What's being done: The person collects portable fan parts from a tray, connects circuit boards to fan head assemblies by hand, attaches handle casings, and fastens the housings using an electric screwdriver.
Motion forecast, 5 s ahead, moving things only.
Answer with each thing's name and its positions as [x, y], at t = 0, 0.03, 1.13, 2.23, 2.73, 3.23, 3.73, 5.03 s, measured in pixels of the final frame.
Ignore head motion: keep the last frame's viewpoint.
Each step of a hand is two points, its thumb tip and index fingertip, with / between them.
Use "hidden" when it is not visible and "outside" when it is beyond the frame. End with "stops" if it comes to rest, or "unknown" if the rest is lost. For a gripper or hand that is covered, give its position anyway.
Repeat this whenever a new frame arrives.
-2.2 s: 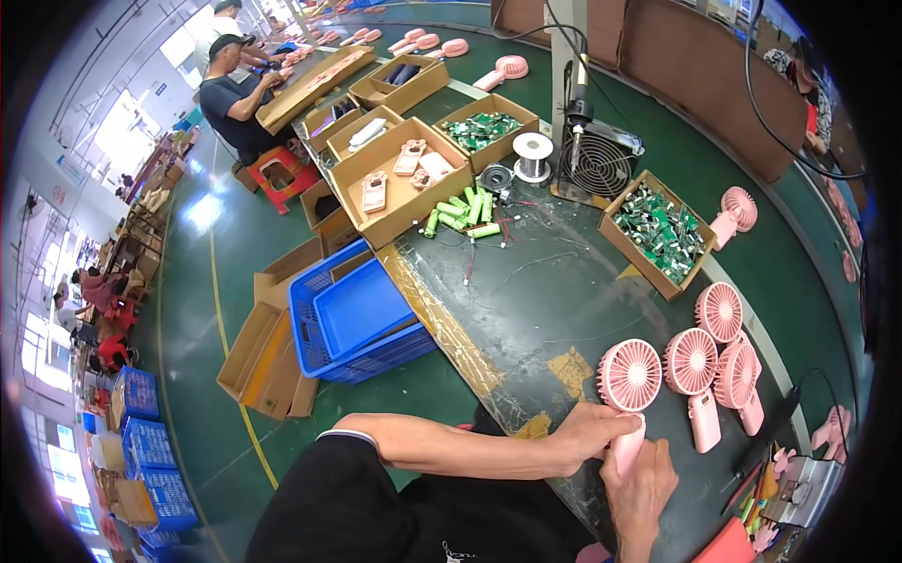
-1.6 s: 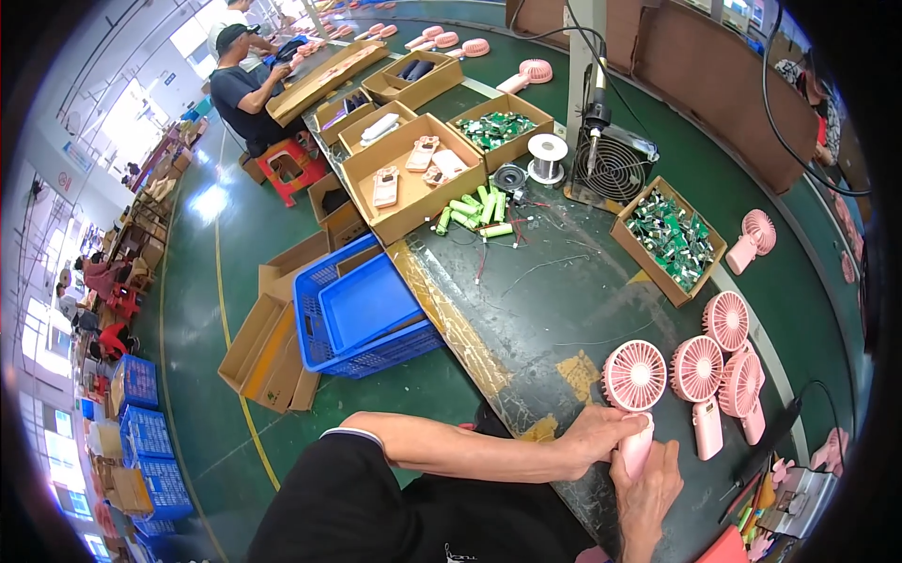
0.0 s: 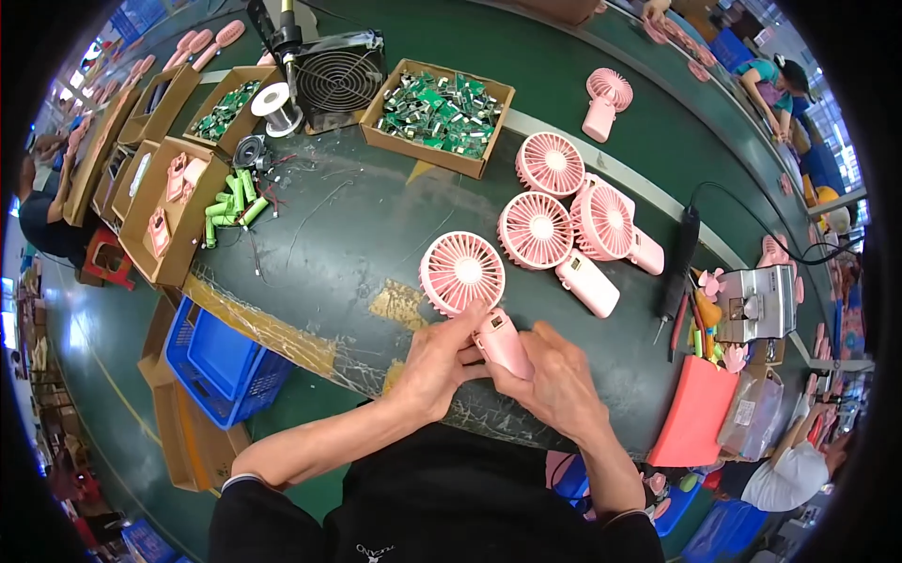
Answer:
pink portable fan: [472, 296] [468, 295] [483, 292] [461, 298] [456, 293] [459, 289] [449, 290] [454, 295]
pink handle cover: [505, 346] [501, 346] [513, 344] [508, 353] [498, 340] [496, 338] [556, 340] [500, 312]
left hand: [479, 304]/[498, 317] [475, 305]/[495, 318] [505, 311]/[514, 312] [484, 329]/[501, 306] [477, 316]/[489, 310] [452, 295]/[484, 305] [455, 316]/[473, 313] [454, 323]/[472, 326]
right hand: [502, 365]/[519, 353] [498, 365]/[515, 354] [504, 360]/[531, 352] [487, 380]/[520, 340] [487, 371]/[522, 335] [498, 361]/[520, 343] [530, 361]/[521, 323] [477, 332]/[476, 316]

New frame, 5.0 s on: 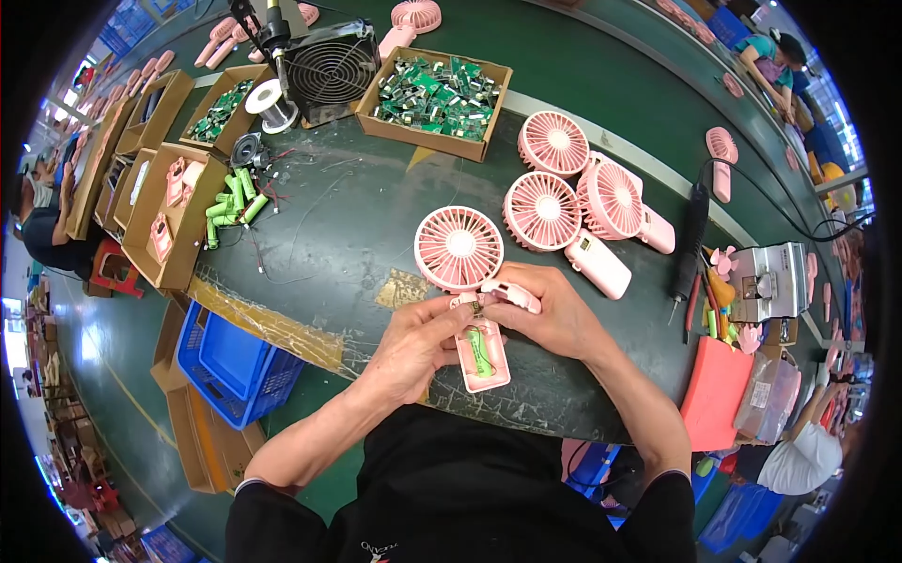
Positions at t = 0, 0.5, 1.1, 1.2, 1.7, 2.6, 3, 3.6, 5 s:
pink portable fan: [465, 279] [461, 281] [465, 287] [463, 285] [452, 283] [459, 280] [460, 277] [470, 268] [496, 261]
pink handle cover: [513, 294] [510, 274] [511, 282] [513, 283] [514, 297] [498, 298] [532, 291] [533, 316] [534, 300]
left hand: [466, 307]/[484, 310] [467, 309]/[485, 306] [471, 315]/[482, 317] [471, 318]/[480, 317] [466, 316]/[475, 308] [473, 311]/[483, 305] [471, 299]/[486, 301] [471, 274]/[499, 286] [520, 274]/[533, 280]
right hand: [490, 316]/[488, 299] [483, 309]/[491, 308] [485, 317]/[491, 312] [489, 320]/[492, 315] [481, 327]/[490, 312] [490, 317]/[501, 296] [506, 318]/[513, 284] [521, 335]/[545, 296] [523, 306]/[544, 287]

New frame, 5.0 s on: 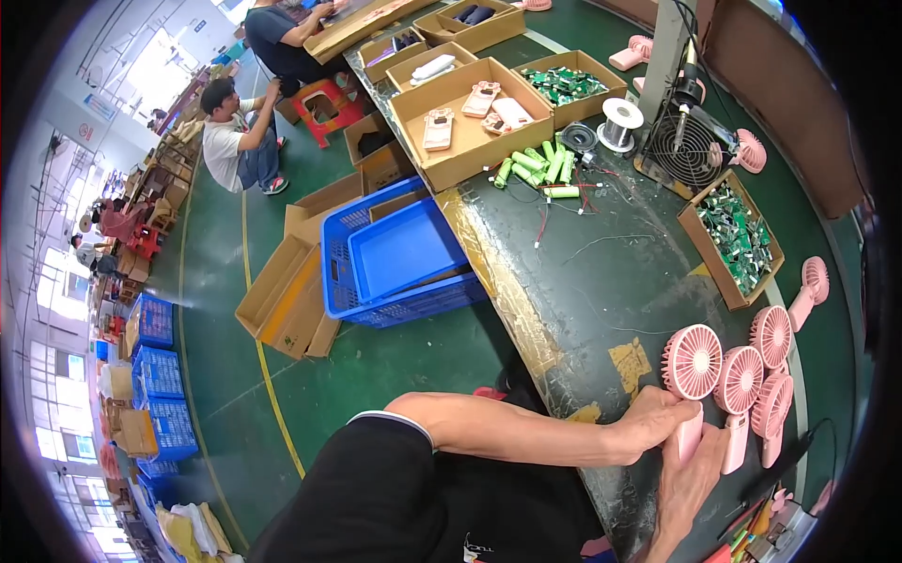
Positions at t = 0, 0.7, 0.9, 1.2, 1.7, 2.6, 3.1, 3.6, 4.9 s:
pink portable fan: [689, 387] [689, 390] [690, 390] [722, 394] [727, 429] [714, 429] [724, 420] [743, 443] [730, 485]
pink handle cover: [688, 434] [685, 437] [683, 437] [698, 447] [695, 473] [680, 466] [692, 461] [713, 484] hidden
left hand: [697, 409]/[696, 419] [696, 413]/[695, 420] [696, 412]/[695, 417] [715, 422]/[716, 422] [710, 457]/[710, 452] [683, 466]/[691, 454] [690, 461]/[689, 455] [710, 495]/[734, 464] [695, 517]/[709, 502]
right hand: [681, 433]/[701, 430] [678, 437]/[698, 437] [673, 438]/[697, 436] [669, 480]/[694, 436] [654, 480]/[662, 462] [649, 482]/[654, 466] [658, 478]/[666, 462] [692, 487]/[720, 468] unknown

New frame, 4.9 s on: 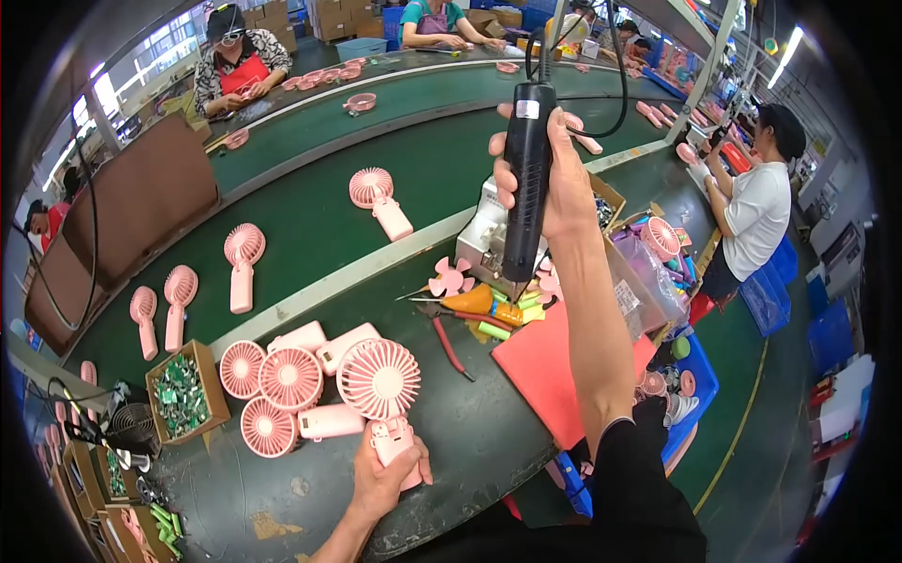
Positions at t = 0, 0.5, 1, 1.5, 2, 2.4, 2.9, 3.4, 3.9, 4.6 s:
pink portable fan: [386, 405] [397, 326] [405, 336] [406, 332] [407, 328] [404, 327] [405, 330] [414, 329] [401, 336] [394, 335]
black electric screwdriver: [526, 183] [545, 158] [522, 168] [464, 204] [414, 238] [406, 243] [390, 264] [423, 266] [488, 201] [463, 198]
left hand: [416, 450]/[405, 429] [429, 363]/[419, 341] [429, 374]/[421, 348] [432, 366]/[425, 345] [434, 366]/[428, 346] [433, 367]/[429, 347] [437, 369]/[433, 346] [439, 377]/[436, 357] [424, 370]/[427, 357] [421, 366]/[417, 345]
right hand: [560, 112]/[500, 109] [545, 120]/[533, 93] [495, 144]/[505, 135] [489, 162]/[448, 142] [402, 249]/[406, 183] [391, 258]/[396, 187] [379, 291]/[387, 218] [377, 328]/[386, 302] [430, 247]/[430, 205] [457, 163]/[441, 159]

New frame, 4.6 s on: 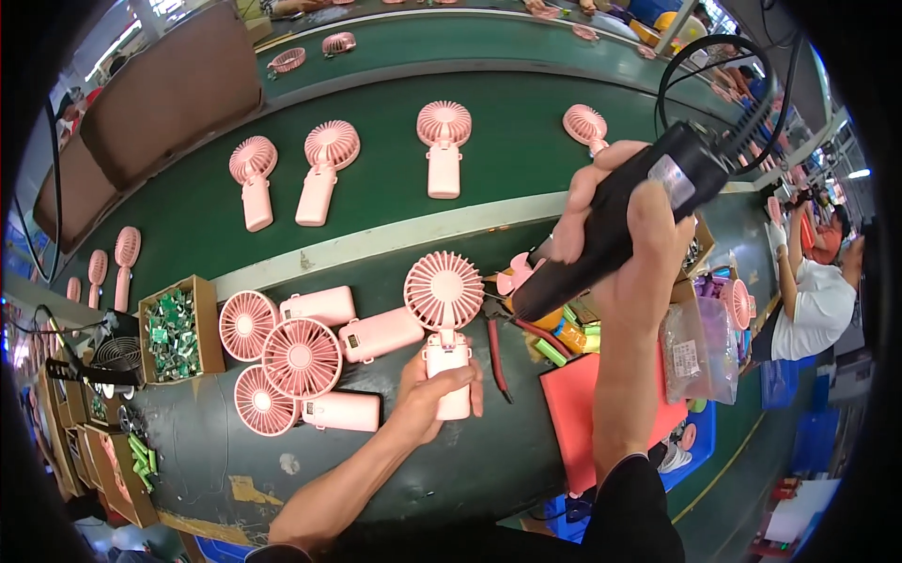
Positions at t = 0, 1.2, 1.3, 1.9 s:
black electric screwdriver: [620, 225] [557, 264] [557, 262] [354, 304]
left hand: [469, 374]/[468, 343] [464, 375]/[466, 360] [465, 374]/[467, 360] [422, 377]/[440, 370]
right hand: [639, 180]/[602, 152] [492, 282]/[509, 202] [491, 282]/[510, 202] [354, 385]/[380, 288]

